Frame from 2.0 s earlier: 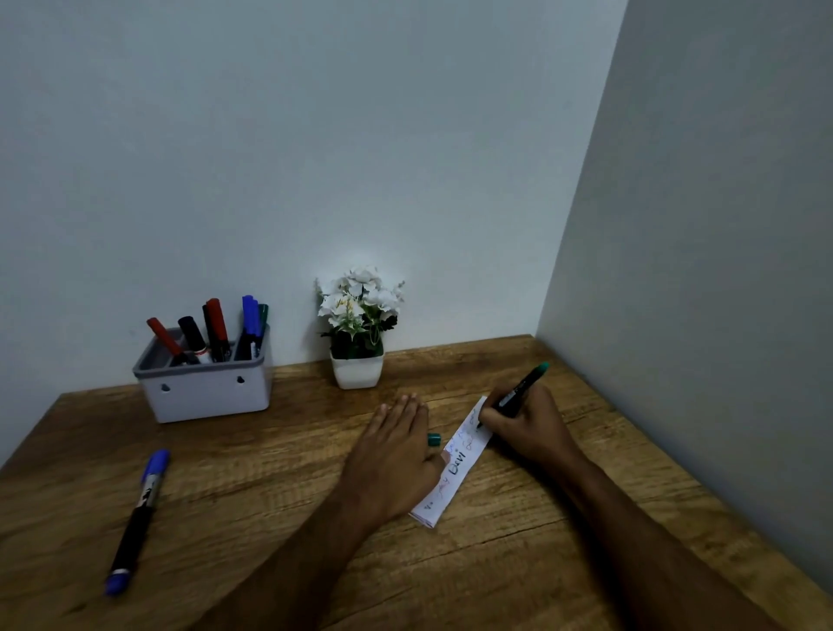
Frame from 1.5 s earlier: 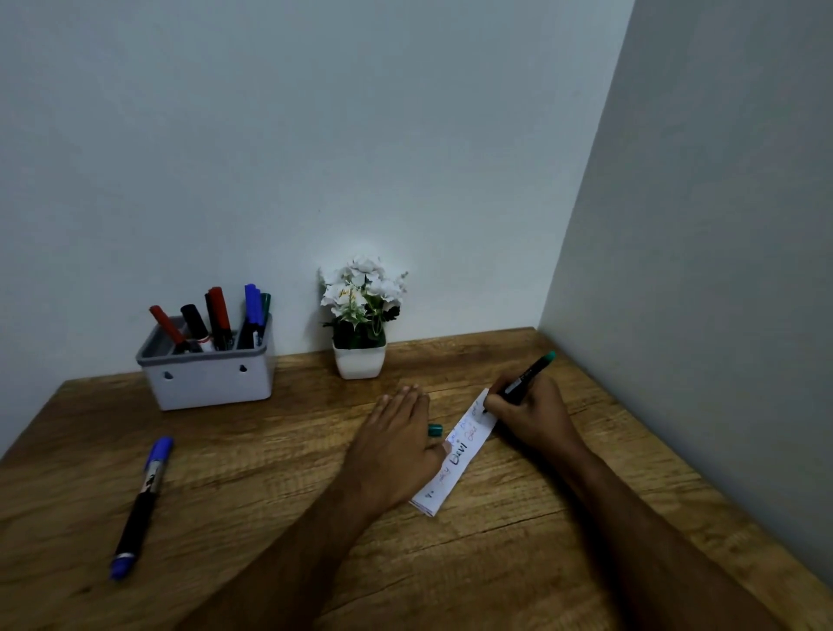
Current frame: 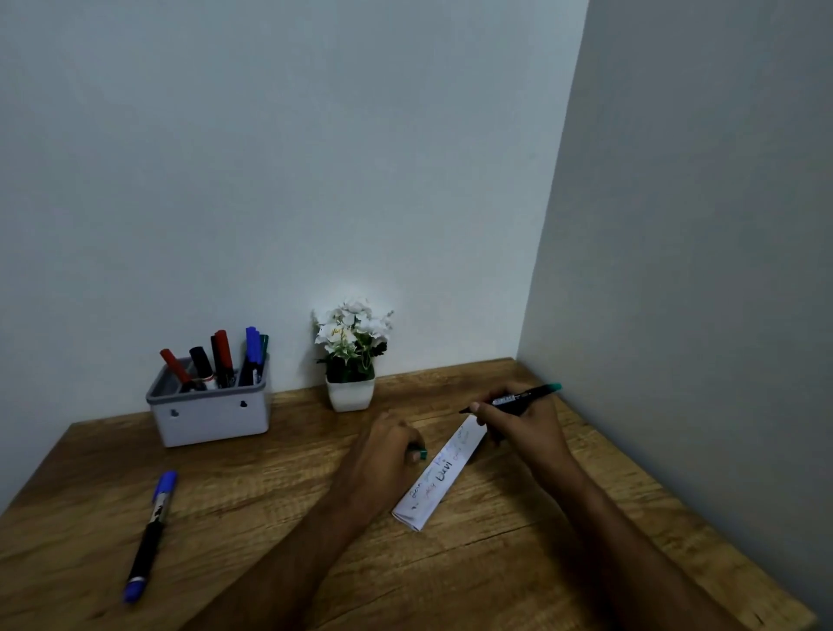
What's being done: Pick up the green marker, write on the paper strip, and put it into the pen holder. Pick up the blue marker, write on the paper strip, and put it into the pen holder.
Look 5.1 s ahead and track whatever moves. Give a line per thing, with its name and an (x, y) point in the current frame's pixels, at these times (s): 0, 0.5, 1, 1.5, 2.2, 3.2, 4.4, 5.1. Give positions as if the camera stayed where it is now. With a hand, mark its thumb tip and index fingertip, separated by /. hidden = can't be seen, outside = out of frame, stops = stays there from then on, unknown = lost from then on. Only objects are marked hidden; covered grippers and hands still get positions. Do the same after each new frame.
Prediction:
green marker: (513, 399) (479, 389) (398, 398) (383, 405) (297, 385) (245, 342) (248, 358) (248, 358)
green marker cap: (418, 450) (381, 405) (307, 394) (323, 401) (235, 374) (243, 330) (246, 345) (246, 345)
blue marker: (151, 536) (151, 536) (151, 536) (151, 536) (151, 536) hidden (124, 556) (200, 490)
blue marker cap: (165, 484) (165, 484) (165, 484) (165, 484) (165, 484) hidden hidden (216, 425)
left hand: (418, 448)/(429, 448) (372, 409)/(390, 391) (295, 391)/(296, 383) (309, 402)/(312, 393) (249, 379)/(237, 357) (235, 326)/(236, 325) (158, 474)/(137, 487) (211, 455)/(214, 450)
right hand: (477, 406)/(479, 410) (452, 382)/(441, 388) (364, 389)/(358, 391) (341, 399)/(354, 396) (286, 418)/(301, 390) (291, 437)/(284, 420) (205, 480)/(202, 467) (221, 450)/(229, 462)

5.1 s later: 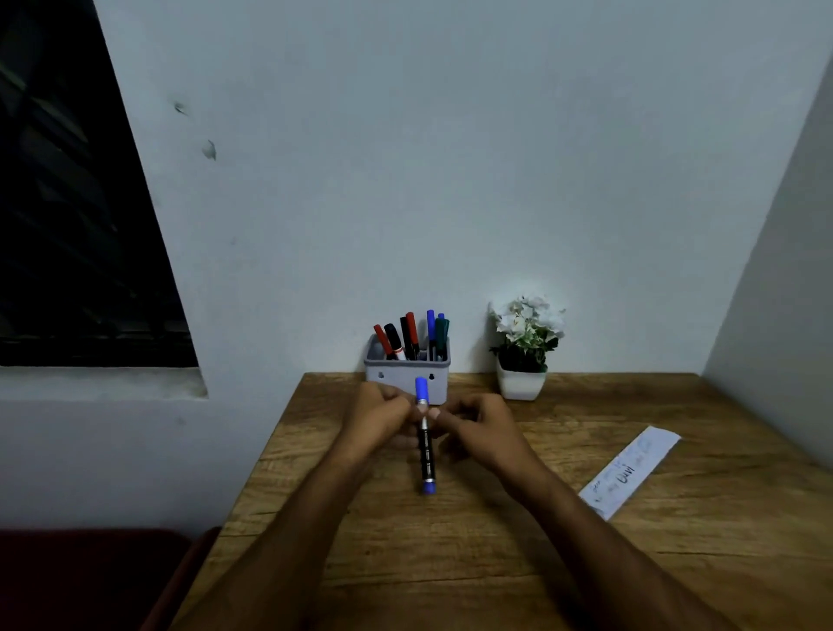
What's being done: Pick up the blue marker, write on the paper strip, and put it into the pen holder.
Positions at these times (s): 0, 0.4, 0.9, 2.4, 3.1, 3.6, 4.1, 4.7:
blue marker: (424, 436) (508, 427) (556, 438) (740, 403) (717, 412) (703, 419) stops
blue marker cap: (422, 389) (496, 379) (490, 374) (519, 431) stops
left hand: (422, 411)/(424, 408) (478, 382)/(487, 391) (487, 386)/(499, 376) (616, 480)/(628, 457) (618, 467)/(623, 433) (617, 473)/(627, 443) (610, 475)/(628, 447) (609, 475)/(626, 444)
right hand: (430, 409)/(433, 421) (493, 407)/(489, 414) (521, 421)/(512, 440) (681, 401)/(669, 393) (663, 421)/(667, 426) (655, 436)/(655, 437) stops

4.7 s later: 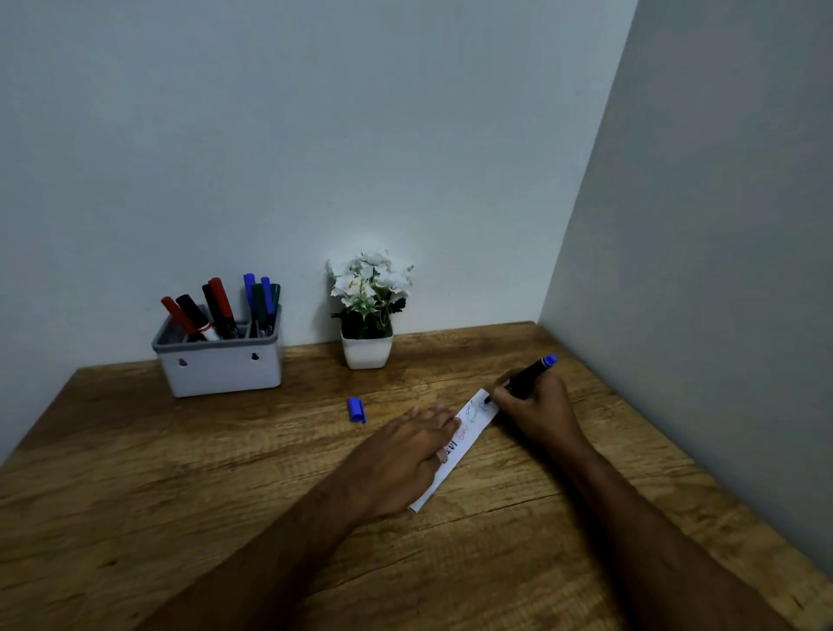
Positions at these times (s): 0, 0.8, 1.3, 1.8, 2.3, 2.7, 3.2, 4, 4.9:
blue marker: (523, 379) (522, 377) (539, 373) (515, 360) (503, 360) (492, 368) (455, 363) (445, 369) (398, 375)
blue marker cap: (355, 410) (355, 410) (355, 410) (355, 410) (357, 418) (348, 414) (372, 372) (387, 382) hidden
white paper strip: (456, 446) (456, 446) (456, 446) (456, 446) (456, 446) (456, 446) (456, 446) (456, 446) (437, 462)
left hand: (448, 441)/(465, 405) (447, 439)/(465, 404) (448, 438)/(462, 402) (431, 409)/(432, 407) (352, 421)/(375, 418) (359, 420)/(363, 413) (377, 385)/(384, 353) (384, 383)/(404, 360) (388, 407)/(382, 403)
right hand: (495, 393)/(493, 398) (498, 388)/(493, 394) (512, 382)/(509, 392) (485, 365)/(487, 370) (474, 364)/(480, 364) (458, 372)/(466, 374) (432, 359)/(424, 361) (426, 363)/(420, 373) (411, 393)/(411, 365)

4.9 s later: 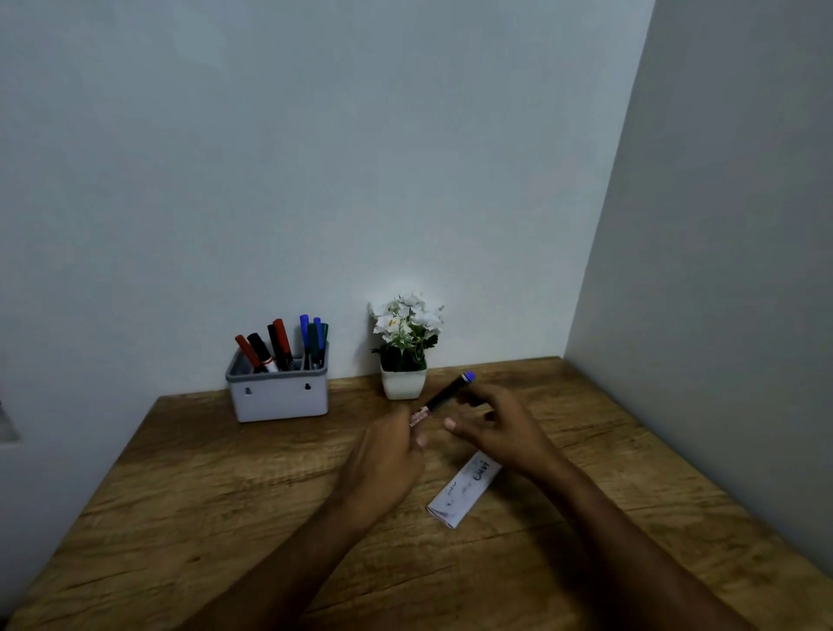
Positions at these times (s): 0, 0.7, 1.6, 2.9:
blue marker: (433, 402) (427, 417) (314, 354) (287, 342)
blue marker cap: hidden hidden (273, 386) (280, 313)
white paper strip: (470, 481) (453, 471) (457, 458) (457, 458)
left hand: (425, 431)/(420, 428) (428, 491)/(413, 445) (297, 380)/(295, 359) (286, 330)/(278, 312)
right hand: (445, 420)/(444, 394) (489, 443)/(492, 448) (335, 337)/(341, 314) (290, 349)/(293, 350)

